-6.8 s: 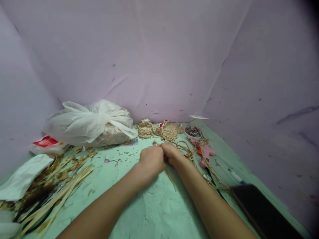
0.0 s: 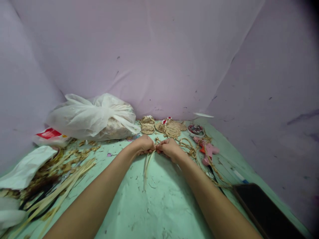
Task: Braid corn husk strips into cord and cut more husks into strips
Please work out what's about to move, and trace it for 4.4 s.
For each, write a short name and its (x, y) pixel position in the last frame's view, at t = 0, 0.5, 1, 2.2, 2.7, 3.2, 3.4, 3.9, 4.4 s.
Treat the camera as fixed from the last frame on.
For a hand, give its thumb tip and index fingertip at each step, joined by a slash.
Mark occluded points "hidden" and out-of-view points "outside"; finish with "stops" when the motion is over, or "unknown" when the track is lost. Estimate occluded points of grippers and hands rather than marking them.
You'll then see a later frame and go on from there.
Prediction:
corn husk braid with loose strip ends: (156, 143) (183, 144) (158, 144) stops
left hand: (155, 150)/(153, 151) (163, 156)/(161, 151) (158, 146)/(160, 149) unknown
right hand: (157, 148)/(157, 151) (159, 148)/(163, 148) (158, 149)/(158, 149) (155, 156)/(154, 155) (157, 148)/(157, 150) (157, 150)/(156, 152) (157, 150)/(156, 151) (158, 149)/(158, 153) (160, 148)/(159, 150)

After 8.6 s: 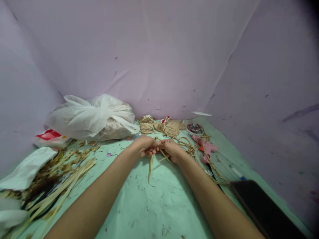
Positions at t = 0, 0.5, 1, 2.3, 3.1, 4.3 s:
left hand: (156, 144)/(157, 147) (156, 147)/(153, 149) (155, 148)/(152, 146) (156, 150)/(153, 149) (153, 151)/(154, 153) (158, 150)/(156, 153)

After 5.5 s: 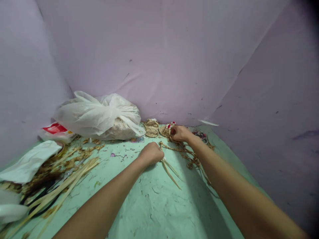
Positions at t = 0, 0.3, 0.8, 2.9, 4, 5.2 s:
woven sandal with red and white flowers: (169, 131) (169, 133) (171, 139) (178, 132) (182, 137) (182, 137)
right hand: (173, 137)/(173, 135) (170, 138)/(173, 136) (174, 144)/(176, 142) (184, 136)/(185, 132) unknown

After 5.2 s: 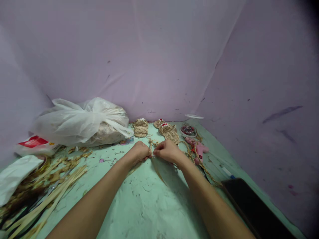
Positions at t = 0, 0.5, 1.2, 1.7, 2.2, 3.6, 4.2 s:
woven sandal with red and white flowers: (169, 133) (165, 131) (162, 135) (161, 135) (162, 133) hidden (162, 136)
right hand: (158, 150)/(157, 152) (166, 136)/(173, 131) (163, 141)/(162, 142) stops

